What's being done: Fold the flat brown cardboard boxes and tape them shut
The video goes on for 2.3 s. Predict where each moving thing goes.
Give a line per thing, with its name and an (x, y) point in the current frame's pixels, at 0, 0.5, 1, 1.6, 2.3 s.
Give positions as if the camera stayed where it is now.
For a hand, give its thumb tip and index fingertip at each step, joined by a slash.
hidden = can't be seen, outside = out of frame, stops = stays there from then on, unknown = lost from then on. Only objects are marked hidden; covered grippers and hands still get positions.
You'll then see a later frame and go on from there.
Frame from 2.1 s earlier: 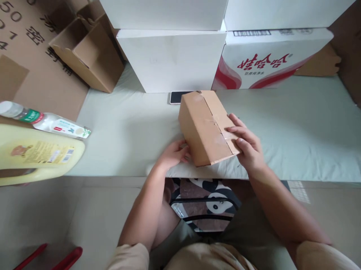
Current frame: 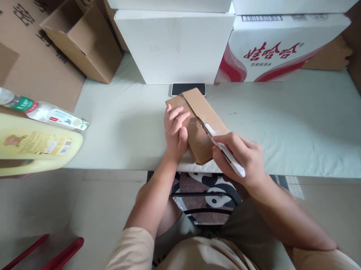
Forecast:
brown cardboard box: (197, 124) (200, 125) (200, 126) (187, 128) (202, 116)
white utility knife: (223, 150) (236, 161) (275, 131) (231, 120) hidden
left hand: (182, 129)/(189, 114) (181, 130)/(189, 116) (181, 131)/(187, 116) (162, 135)/(167, 120) (167, 123)/(168, 126)
right hand: (217, 146)/(213, 146) (224, 153)/(221, 155) (290, 130)/(264, 127) (218, 145)/(217, 134) (224, 142)/(221, 127)

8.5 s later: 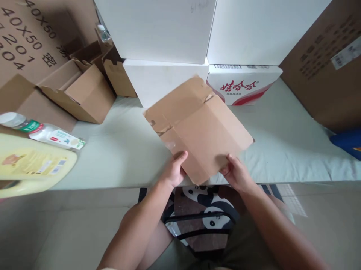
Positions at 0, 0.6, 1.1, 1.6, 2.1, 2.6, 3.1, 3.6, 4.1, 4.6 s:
brown cardboard box: (197, 129) (349, 117) hidden hidden hidden hidden hidden hidden hidden hidden
brown cardboard box: (79, 93) (79, 93) (79, 93) (79, 93) (79, 93) (87, 98) (192, 138) (196, 141) stops
left hand: (188, 151)/(190, 151) (202, 158)/(206, 160) (192, 153)/(198, 156) (176, 152)/(187, 154) (136, 144)/(140, 146) (135, 142)/(139, 147) (108, 142)/(121, 135) (163, 137)/(169, 132) (167, 134)/(170, 127) (168, 132)/(172, 130)
right hand: (223, 155)/(225, 157) (350, 135)/outside (254, 147)/(260, 145) (248, 150)/(253, 145) (141, 121)/(140, 112) (91, 110)/(97, 97) (203, 131)/(199, 124) (217, 136)/(221, 130) (225, 141)/(218, 138) (218, 147)/(218, 140)

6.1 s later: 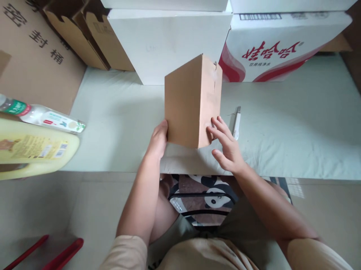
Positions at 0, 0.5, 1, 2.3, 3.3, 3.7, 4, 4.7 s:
white utility knife: (237, 124) (237, 124) (237, 124) hidden (208, 142) (210, 141) (213, 143) (231, 166)
brown cardboard box: (193, 103) (205, 119) (193, 136) (203, 141) (200, 143) (200, 143) (200, 143) (205, 140)
left hand: (166, 117)/(176, 122) (181, 125)/(179, 126) (164, 117)/(163, 112) (175, 122)/(177, 116) stops
right hand: (211, 153)/(208, 127) (230, 143)/(217, 137) (229, 150)/(218, 145) unknown

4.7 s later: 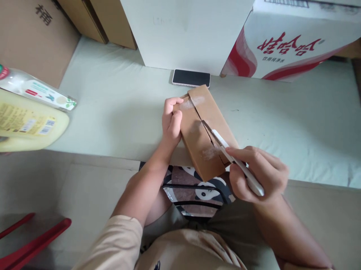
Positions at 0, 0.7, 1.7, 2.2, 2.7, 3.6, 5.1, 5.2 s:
white utility knife: (234, 160) (235, 158) (241, 174) (258, 136) (267, 117) (248, 114) stops
brown cardboard box: (206, 133) (205, 131) (208, 131) (208, 131) (208, 133) (198, 126) (201, 123) (201, 122)
left hand: (179, 110)/(181, 103) (182, 109)/(181, 102) (179, 108)/(180, 102) (179, 110)/(182, 102) (181, 111)/(180, 103) (169, 112)/(166, 107) (170, 111)/(165, 99) (171, 110)/(168, 100)
right hand: (234, 161)/(224, 158) (229, 161)/(220, 156) (272, 249)/(249, 245) unknown

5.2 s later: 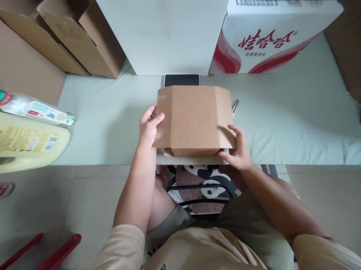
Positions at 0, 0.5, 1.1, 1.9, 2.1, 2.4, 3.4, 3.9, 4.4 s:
brown cardboard box: (195, 120) (195, 120) (195, 118) (199, 113) (202, 113) (201, 118) (192, 122) (208, 147) (215, 155)
left hand: (165, 113)/(161, 104) (163, 118)/(167, 104) (165, 117)/(163, 100) (164, 112)/(166, 112) (158, 116)/(163, 113) (171, 118)/(166, 110) (162, 113)/(160, 115) (180, 128)/(177, 124) (185, 132)/(186, 127)
right hand: (218, 153)/(227, 127) (216, 150)/(220, 134) (216, 149)/(220, 132) (217, 142)/(222, 127) (231, 133)/(227, 125) (236, 133)/(233, 133) (249, 119)/(246, 116) (246, 126)/(237, 126) unknown

